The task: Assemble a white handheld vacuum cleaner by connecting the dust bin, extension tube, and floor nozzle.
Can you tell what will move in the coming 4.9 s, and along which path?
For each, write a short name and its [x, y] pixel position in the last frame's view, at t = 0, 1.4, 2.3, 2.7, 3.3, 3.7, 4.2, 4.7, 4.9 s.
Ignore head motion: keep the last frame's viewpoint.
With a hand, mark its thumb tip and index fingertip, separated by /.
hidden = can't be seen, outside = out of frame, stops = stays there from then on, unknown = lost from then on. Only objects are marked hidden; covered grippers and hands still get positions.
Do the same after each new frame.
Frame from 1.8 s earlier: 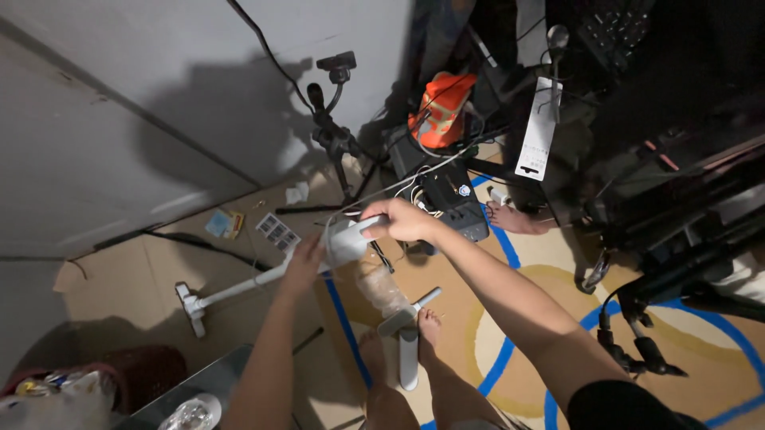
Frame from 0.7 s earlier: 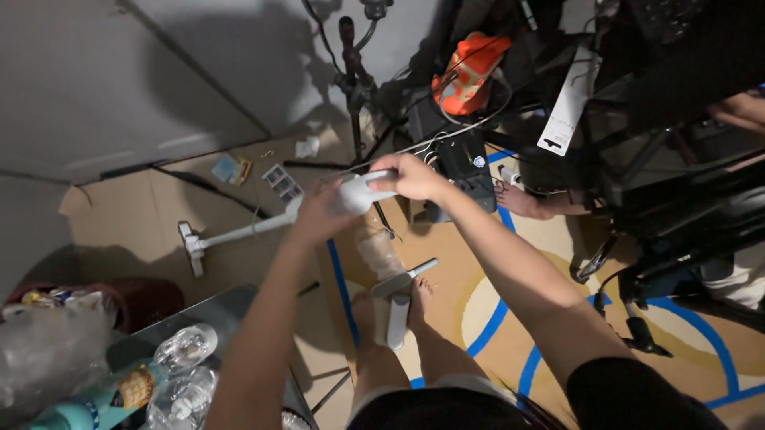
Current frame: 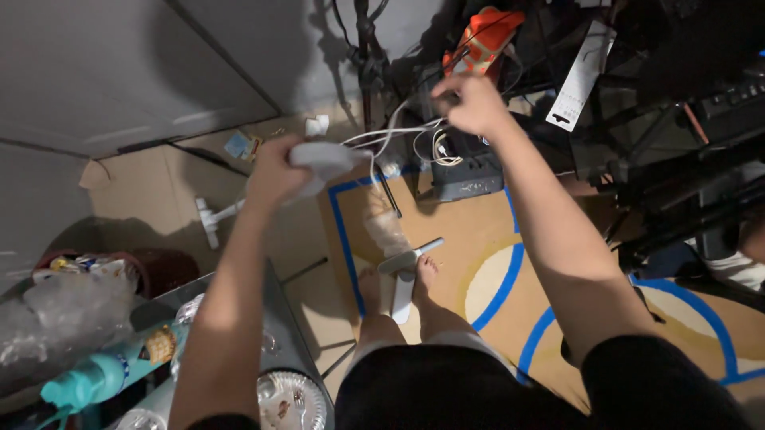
white stick vacuum with extension tube: [313, 165] [229, 149] [266, 156] [377, 110] outside outside [641, 59] [548, 213] [501, 263]
white vacuum floor nozzle: [208, 222] [252, 248] [321, 248] [301, 226] [249, 204] [208, 231] [177, 228] [127, 179] [58, 168]
left hand: [311, 174]/[316, 152] [292, 180]/[194, 124] [223, 115]/[129, 102] unknown
right hand: [441, 98]/[433, 87] [217, 142]/[215, 133] [324, 222]/[315, 177] [302, 149]/[308, 140] [314, 124]/[328, 124] [370, 112]/[391, 100] [374, 134]/[399, 134] [371, 200]/[381, 203] [367, 232]/[367, 225]

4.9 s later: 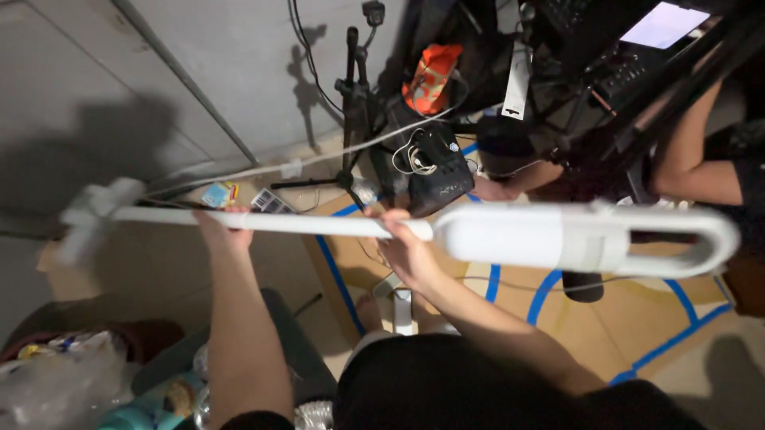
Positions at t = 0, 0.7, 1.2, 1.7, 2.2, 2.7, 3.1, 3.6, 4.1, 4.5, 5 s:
white stick vacuum with extension tube: [502, 236] [484, 287] [457, 278] [426, 264] [407, 258] [397, 256] [398, 278] [389, 268] [385, 280] [387, 269] [419, 303]
white vacuum floor nozzle: [93, 221] hidden hidden [153, 153] [274, 148] [303, 111] [312, 105] [349, 79] [290, 138] [283, 147] [268, 169]
left hand: [189, 209]/[218, 204] [99, 161]/[144, 170] [190, 169]/[230, 187] [374, 211]/[379, 207] [391, 235]/[378, 218] [361, 225]/[359, 231] [432, 186]/[403, 168] [180, 168]/[169, 162] [360, 193]/[342, 159] [359, 199]/[354, 186] [359, 202]/[353, 192]
right hand: [393, 224]/[391, 220] [384, 255]/[374, 237] [406, 257]/[387, 255] [392, 228]/[398, 195] [355, 211]/[360, 191] [353, 221]/[359, 183] [389, 199]/[355, 184] [366, 209]/[376, 178] [347, 235]/[348, 205] [338, 235]/[329, 217] [327, 231]/[326, 207]

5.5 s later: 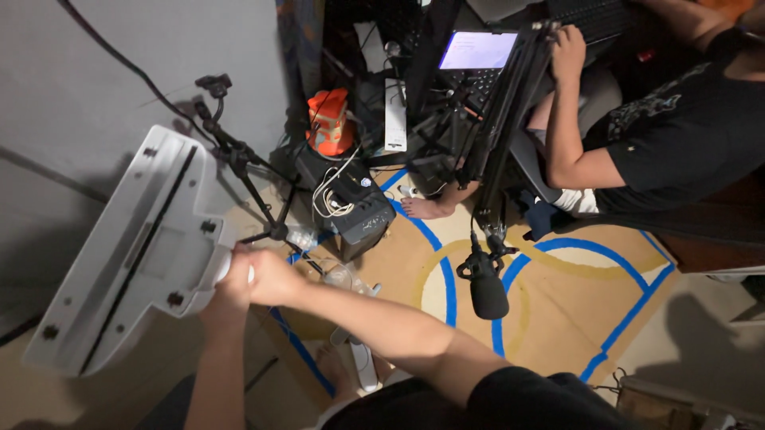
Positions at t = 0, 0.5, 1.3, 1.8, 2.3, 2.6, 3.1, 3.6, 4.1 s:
white stick vacuum with extension tube: [338, 334] [337, 337] [315, 297] [282, 309] [108, 283] [90, 260] [96, 237] [107, 219] [112, 211]
white vacuum floor nozzle: [132, 251] [121, 263] [141, 240] [51, 229] outside outside [45, 61] [65, 45] [68, 5]
gray paneled door: [30, 239] [30, 239] [30, 239] [30, 239] [30, 239] [30, 239] outside outside outside
left hand: [242, 255]/[242, 246] [231, 243]/[223, 238] [241, 234]/[228, 230] [201, 224]/[183, 222] outside outside outside outside outside
right hand: [228, 282]/[223, 269] [225, 280]/[227, 268] [242, 280]/[238, 271] [209, 285]/[196, 271] [47, 219]/[54, 218] [41, 193]/[56, 197] [78, 173]/[84, 170] [94, 148]/[98, 148] [98, 129]/[111, 131]

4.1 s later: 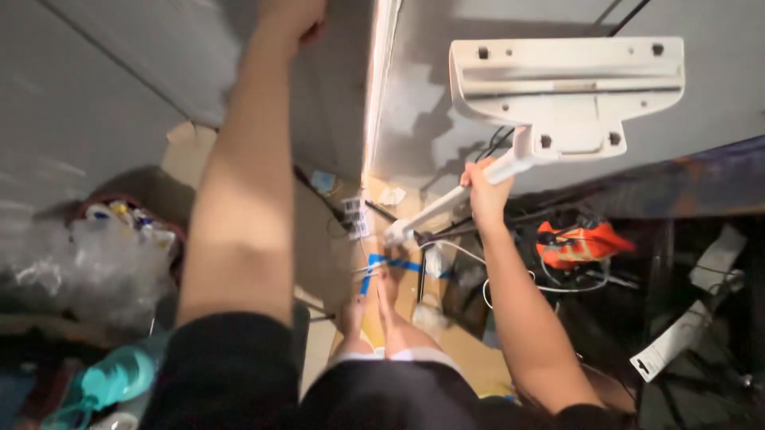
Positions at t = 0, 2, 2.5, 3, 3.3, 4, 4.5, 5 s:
white stick vacuum with extension tube: [412, 223] [367, 209] [331, 191] [273, 64] [255, 28] outside outside outside
white vacuum floor nozzle: [567, 90] [330, 65] [265, 40] outside outside outside outside outside
gray paneled door: [215, 60] [81, 178] stops
left hand: [325, 1]/[317, 17] [287, 357]/[267, 338] [317, 89]/[311, 81] outside outside outside outside outside
right hand: [468, 167]/[475, 177] [336, 146]/[341, 152] [291, 128]/[295, 130] [240, 0]/[247, 8] outside outside outside outside

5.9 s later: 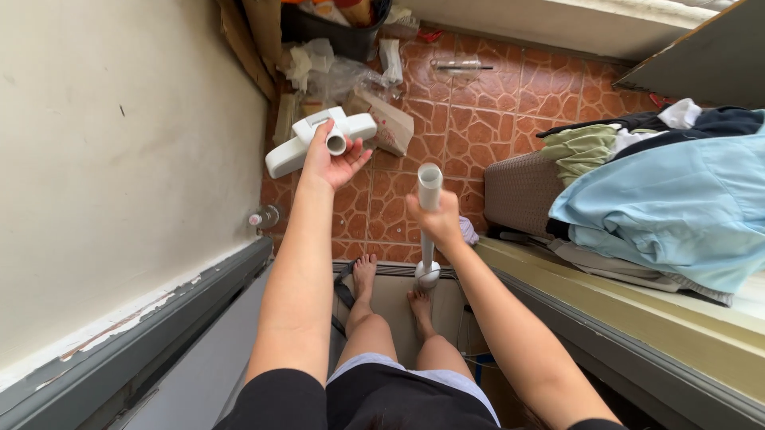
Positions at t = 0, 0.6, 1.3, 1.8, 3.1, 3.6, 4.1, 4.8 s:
white stick vacuum with extension tube: [427, 260] [414, 264] [378, 212] [377, 182] [516, 324] [521, 367] [510, 388] [556, 366]
white vacuum floor nozzle: [320, 139] [303, 217] [311, 192] [313, 180] stops
left hand: [326, 121]/[342, 136] [309, 198]/[325, 204] [298, 190]/[316, 188] [408, 225]/[401, 202] unknown
right hand: [409, 202]/[417, 211] [408, 270]/[418, 275] [365, 170]/[373, 173] [365, 179]/[370, 175] [504, 344]/[533, 315] [526, 401]/[535, 363] [535, 386]/[510, 349] outside

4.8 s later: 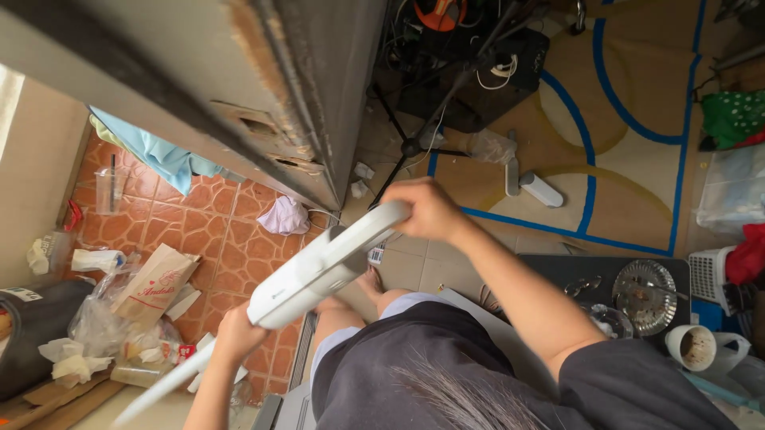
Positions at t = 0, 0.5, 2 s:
white stick vacuum with extension tube: [299, 287] [361, 220] [436, 194]
left hand: [275, 319]/[269, 309] [374, 236]/[360, 203] [427, 182]/[404, 162]
right hand: [385, 225]/[383, 209] [373, 216]/[368, 206] [444, 206]/[402, 192]

